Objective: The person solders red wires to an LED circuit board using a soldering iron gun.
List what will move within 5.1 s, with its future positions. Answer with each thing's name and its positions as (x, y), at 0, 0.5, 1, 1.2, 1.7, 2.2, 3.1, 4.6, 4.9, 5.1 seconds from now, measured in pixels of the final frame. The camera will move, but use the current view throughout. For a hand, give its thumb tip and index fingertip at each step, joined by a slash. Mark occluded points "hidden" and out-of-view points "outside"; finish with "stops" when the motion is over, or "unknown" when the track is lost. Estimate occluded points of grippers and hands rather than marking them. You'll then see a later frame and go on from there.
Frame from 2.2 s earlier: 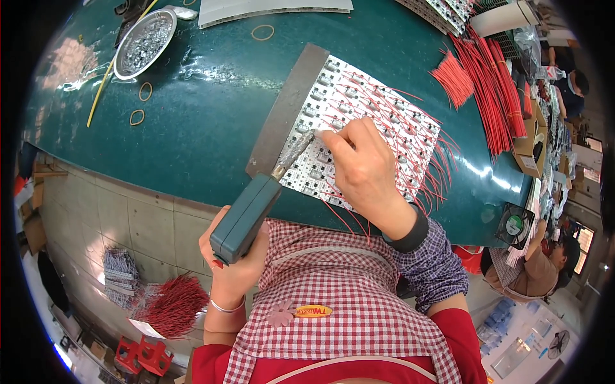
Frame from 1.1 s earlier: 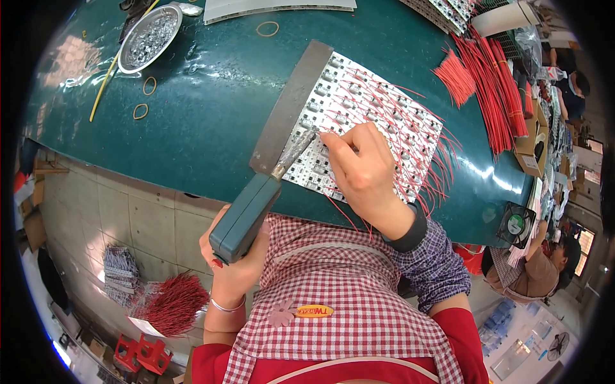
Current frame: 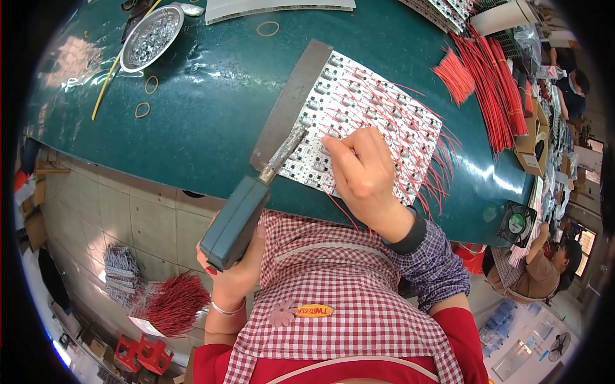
dark green soldering gun: (245, 205) (253, 210) (238, 216) (232, 211) (230, 204) (233, 210) (255, 215) (251, 226) (245, 229) (241, 232)
small bunch of short red wires: hidden hidden hidden hidden (453, 72) (391, 119) (319, 152) (314, 159) stops
left hand: (259, 228)/(248, 212) (259, 234)/(253, 222) (256, 237)/(245, 220) (250, 232)/(236, 212) (246, 225)/(234, 206) (251, 236)/(235, 213) (259, 236)/(252, 228) (257, 246)/(252, 237) (254, 247)/(247, 237) (252, 248)/(245, 236)
right hand: (338, 150)/(328, 140) (336, 149)/(327, 142) (341, 153)/(331, 141) (373, 133)/(368, 122) (446, 78)/(449, 78) (397, 131)/(393, 119) (330, 163)/(328, 156) (332, 167)/(320, 158) (334, 170)/(322, 158) (331, 165)/(321, 158)

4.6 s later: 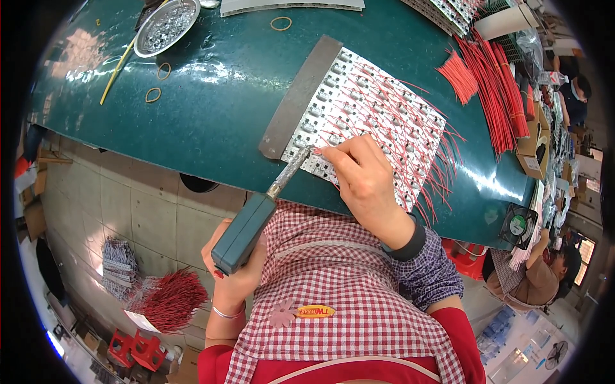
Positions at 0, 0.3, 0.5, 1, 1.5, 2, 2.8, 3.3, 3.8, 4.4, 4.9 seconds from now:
dark green soldering gun: (254, 217) (247, 220) (243, 223) (245, 222) (253, 221) (241, 226) (248, 231) (244, 236) (249, 231) (249, 230) (244, 234)
small bunch of short red wires: (319, 152) (318, 151) (320, 151) (316, 157) (316, 157) (316, 156) (312, 164) stops
left hand: (259, 239)/(254, 229) (255, 239)/(249, 228) (254, 240)/(246, 227) (252, 243)/(246, 229) (256, 242)/(251, 233) (254, 246)/(239, 225) (254, 251)/(249, 240) stops
right hand: (336, 160)/(326, 150) (338, 164)/(327, 150) (336, 159)/(327, 151) (328, 169)/(326, 161) (326, 169)/(323, 160) (328, 169)/(325, 160) (330, 173)/(320, 165) (331, 175)/(322, 165) (329, 170)/(322, 163) (329, 169)/(322, 163) (326, 176)/(323, 167)

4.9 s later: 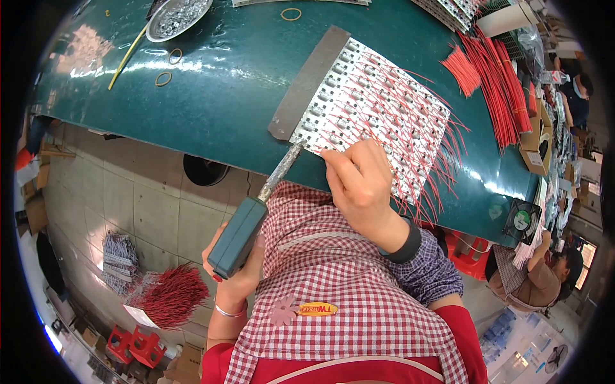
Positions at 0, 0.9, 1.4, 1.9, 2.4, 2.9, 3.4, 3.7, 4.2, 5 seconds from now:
dark green soldering gun: (247, 222) (251, 225) (254, 223) (247, 225) (244, 220) (257, 204) (261, 203) (261, 205) (225, 209) (197, 168)
white LED circuit board with red wires: (372, 115) (372, 115) (372, 115) (372, 115) (372, 115) (372, 115) (372, 115) (372, 115) (372, 115) (361, 122)
left hand: (257, 239)/(249, 228) (258, 242)/(254, 234) (260, 241)/(256, 231) (257, 240)/(251, 231) (256, 237)/(245, 221) (266, 223)/(259, 211) (268, 223)/(263, 211) (266, 225)/(262, 215) (248, 222)/(232, 204) (228, 184)/(207, 161)
right hand: (331, 163)/(328, 154) (327, 167)/(326, 158) (326, 166)/(327, 159) (325, 166)/(326, 159) (337, 173)/(337, 167) (347, 148)/(341, 137) (342, 146)/(332, 136) (343, 149)/(329, 134) (344, 150)/(333, 136) (384, 87)/(388, 61)

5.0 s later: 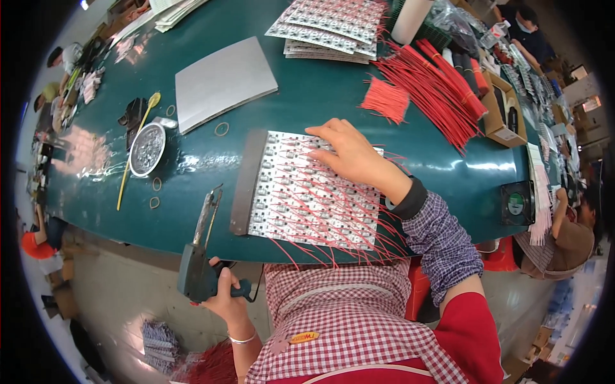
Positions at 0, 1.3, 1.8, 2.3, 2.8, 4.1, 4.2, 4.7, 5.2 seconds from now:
dark green soldering gun: (197, 261) (186, 236) (190, 248) (189, 246) (186, 241) (177, 236) (177, 236) (179, 249) (180, 250)
white LED circuit board with red wires: (315, 189) (373, 60) (318, 25) (319, 31) stops
white LED circuit board without wires: (224, 83) (224, 83) (224, 83) (227, 87) (215, 74) (331, 189) (335, 190) (331, 194) (329, 192)
left hand: (222, 268)/(204, 255) (206, 248)/(202, 235) (208, 258)/(203, 245) (211, 255)/(205, 241) (209, 245)/(202, 233) (199, 241)/(195, 229) (199, 244)/(194, 231) (202, 258)/(195, 244) (203, 266)/(197, 250)
right hand: (316, 155)/(313, 130) (404, 46)/(386, 26) (289, 7)/(289, 6) (251, 119)/(233, 88) (239, 89)/(240, 79) (357, 177)/(343, 149) (336, 209)/(322, 173) (336, 222)/(324, 186) (349, 227)/(325, 200)

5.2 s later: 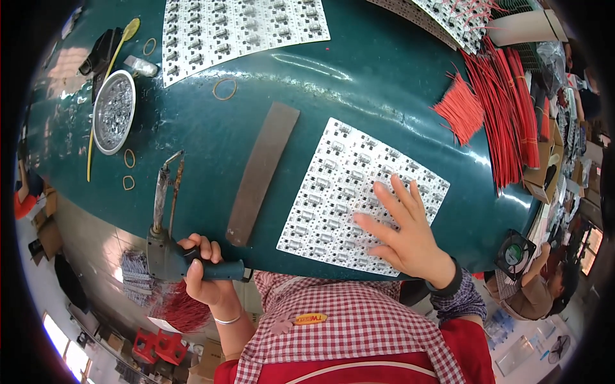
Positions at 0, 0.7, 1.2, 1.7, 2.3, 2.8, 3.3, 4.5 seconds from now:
dark green soldering gun: (166, 245) (126, 225) (168, 262) (144, 257) (140, 220) (143, 241) (146, 256) hidden
white LED circuit board without wires: (358, 197) (381, 225) (385, 229) (361, 201) (361, 178) (350, 177) stops
flat gray metal bar: (261, 174) (261, 174) (261, 174) (261, 174) (261, 174) (256, 179) (259, 174) (322, 163)
left hand: (195, 264)/(186, 241) (160, 243)/(150, 217) (201, 272)/(182, 248) (181, 260)/(160, 240) (171, 228)/(154, 208) (177, 249)/(148, 230) (177, 257)/(151, 242) unknown
right hand: (368, 243)/(353, 213) (385, 242)/(383, 220) (364, 252)/(343, 243) (352, 188)/(340, 162) (352, 181)/(374, 141) (273, 202)/(238, 185) (267, 208)/(234, 201) (291, 230)/(284, 197)

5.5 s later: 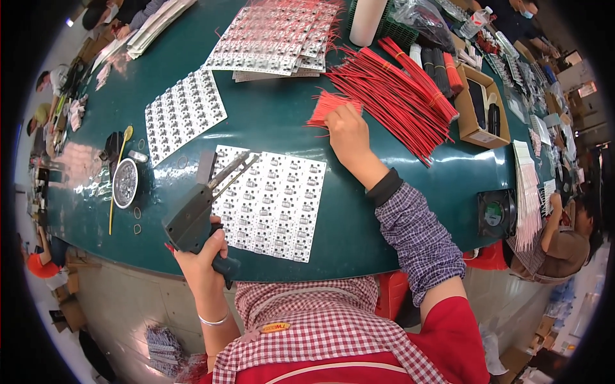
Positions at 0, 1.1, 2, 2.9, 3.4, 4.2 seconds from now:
dark green soldering gun: (197, 211) (204, 206) (266, 216) (281, 222) (270, 228) (281, 227)
small bunch of short red wires: (333, 113) (331, 127) (329, 175) (326, 177) stops
left hand: (218, 231)/(207, 217) (231, 228)/(221, 210) (280, 242)/(266, 220) (284, 238)/(279, 230) (280, 245)/(271, 232) (284, 245)/(279, 237)
right hand: (333, 123)/(331, 123) (347, 144)/(343, 142) (338, 184)/(334, 174) (337, 186)/(332, 173) stops

